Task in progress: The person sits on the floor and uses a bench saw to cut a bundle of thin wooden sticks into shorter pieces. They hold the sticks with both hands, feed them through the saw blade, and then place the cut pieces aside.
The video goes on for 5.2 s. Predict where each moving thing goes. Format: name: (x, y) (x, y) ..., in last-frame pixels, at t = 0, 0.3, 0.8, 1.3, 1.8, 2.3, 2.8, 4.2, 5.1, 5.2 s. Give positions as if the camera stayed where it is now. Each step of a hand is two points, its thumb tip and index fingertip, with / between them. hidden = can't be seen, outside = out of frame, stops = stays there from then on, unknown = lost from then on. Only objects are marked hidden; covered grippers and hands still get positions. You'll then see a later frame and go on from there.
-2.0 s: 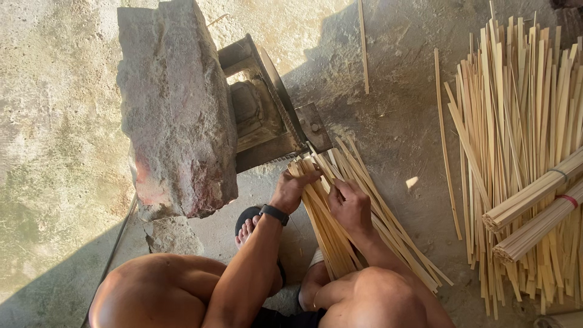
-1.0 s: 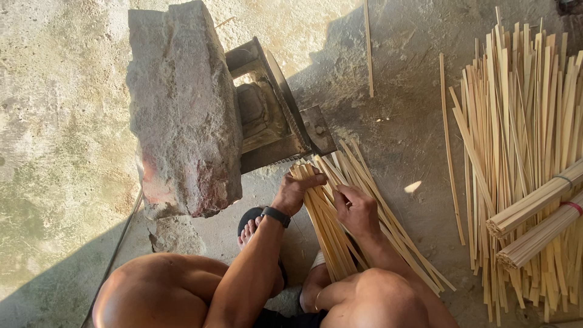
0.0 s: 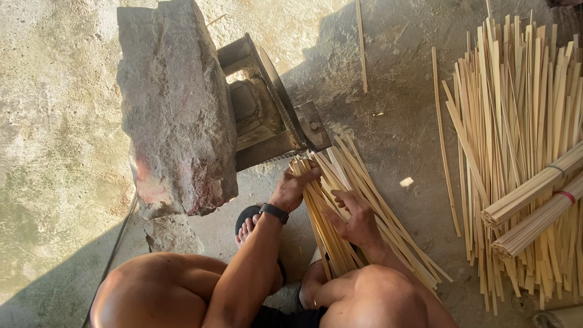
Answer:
right hand: (327, 211)/(334, 196) (332, 203)/(335, 200) (332, 182)/(334, 178) (341, 189)/(342, 183) (319, 167)/(322, 170) (331, 194)/(331, 191) (324, 174)/(325, 171) (336, 186)/(335, 184) (334, 183)/(336, 176) (326, 174)/(329, 167)

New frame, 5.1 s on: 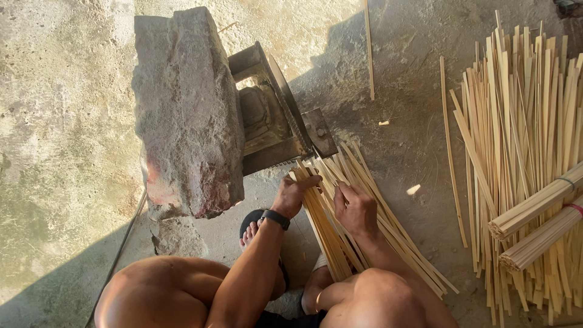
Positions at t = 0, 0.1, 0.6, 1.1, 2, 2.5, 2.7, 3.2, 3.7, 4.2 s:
right hand: (338, 189)/(340, 181) (331, 179)/(334, 172) (344, 203)/(350, 191) (324, 173)/(326, 171) (329, 178)/(329, 175) (335, 207)/(337, 199) (339, 200)/(338, 196) (324, 173)/(327, 171) (337, 200)/(337, 196) (325, 172)/(326, 171)

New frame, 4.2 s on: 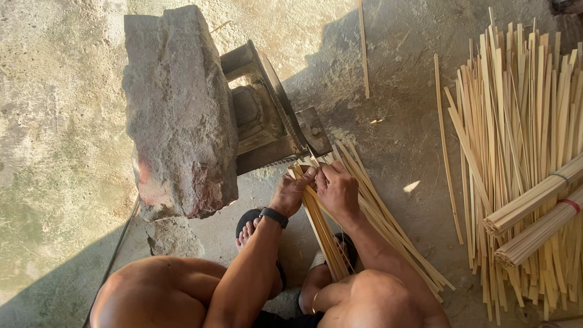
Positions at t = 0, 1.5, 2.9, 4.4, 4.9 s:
left hand: (313, 170)/(316, 174) (318, 176)/(317, 177) (314, 182)/(314, 179) (313, 184)/(316, 170) (319, 182)/(315, 180)
right hand: (320, 171)/(322, 169) (333, 195)/(332, 190) (323, 176)/(324, 168) (328, 184)/(330, 177) (335, 203)/(340, 192)

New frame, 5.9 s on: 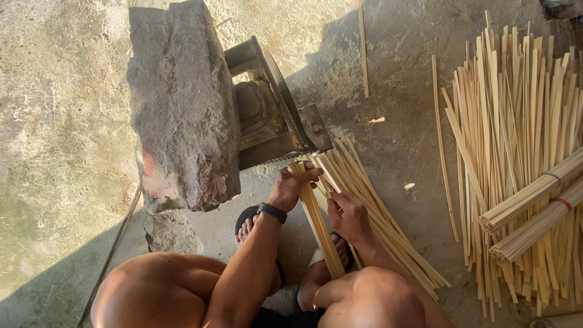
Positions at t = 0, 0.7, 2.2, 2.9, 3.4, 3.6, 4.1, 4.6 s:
right hand: (331, 199)/(330, 193) (336, 205)/(342, 190) (328, 178)/(329, 174) (322, 174)/(324, 170) (331, 187)/(331, 182) (321, 170)/(323, 164) (331, 195)/(330, 187) (333, 186)/(334, 180)

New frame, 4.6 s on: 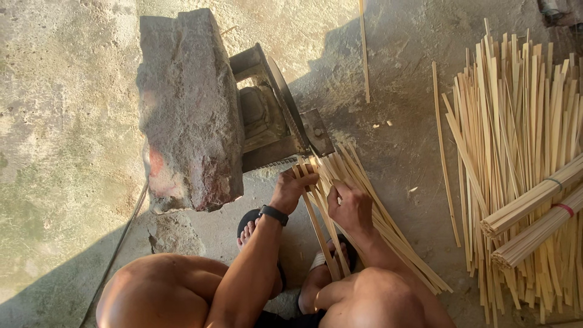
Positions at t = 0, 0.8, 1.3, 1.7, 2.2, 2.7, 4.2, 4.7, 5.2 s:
bundle of thin wooden sticks: (322, 224) (319, 226) (319, 223) (329, 221) (328, 219) (340, 203) (375, 230) (388, 244) (523, 225)
left hand: (317, 177)/(314, 173) (318, 177)/(318, 172) (313, 185)/(317, 176) (319, 180)/(320, 172) (314, 175)/(317, 166) (316, 172)/(318, 170) (375, 251)/(399, 234) (390, 259)/(402, 248) (478, 224)/(489, 188)
right hand: (333, 187)/(334, 180) (340, 194)/(339, 184) (325, 172)/(327, 164) (335, 205)/(340, 193) (328, 179)/(329, 174) (337, 205)/(342, 192) (402, 267)/(382, 260) (425, 273)/(411, 262) (501, 234)/(541, 210)

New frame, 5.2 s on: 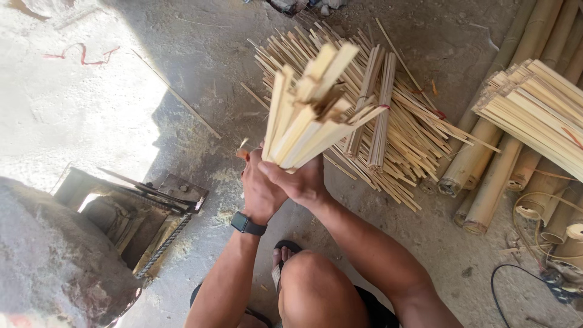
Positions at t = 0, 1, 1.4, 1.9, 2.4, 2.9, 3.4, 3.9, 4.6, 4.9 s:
bundle of thin wooden sticks: (293, 150) (258, 238) (255, 252) (247, 253) (240, 251) (239, 245) stops
single thin wooden stick: hidden hidden hidden (251, 232) (242, 220) (236, 218) (259, 214) stops
left hand: (291, 167)/(273, 144) (223, 227)/(228, 199) (218, 225)/(219, 215) (213, 229)/(214, 218) (204, 227)/(208, 222) (205, 222)/(205, 218) stops
right hand: (268, 168)/(272, 140) (275, 257)/(263, 251) (246, 233)/(247, 228) (244, 226)/(246, 223) (222, 215)/(228, 213) (214, 213)/(218, 211) (220, 213)/(219, 210) (220, 218)/(218, 210) (207, 213)/(210, 211) (229, 223)/(225, 217)

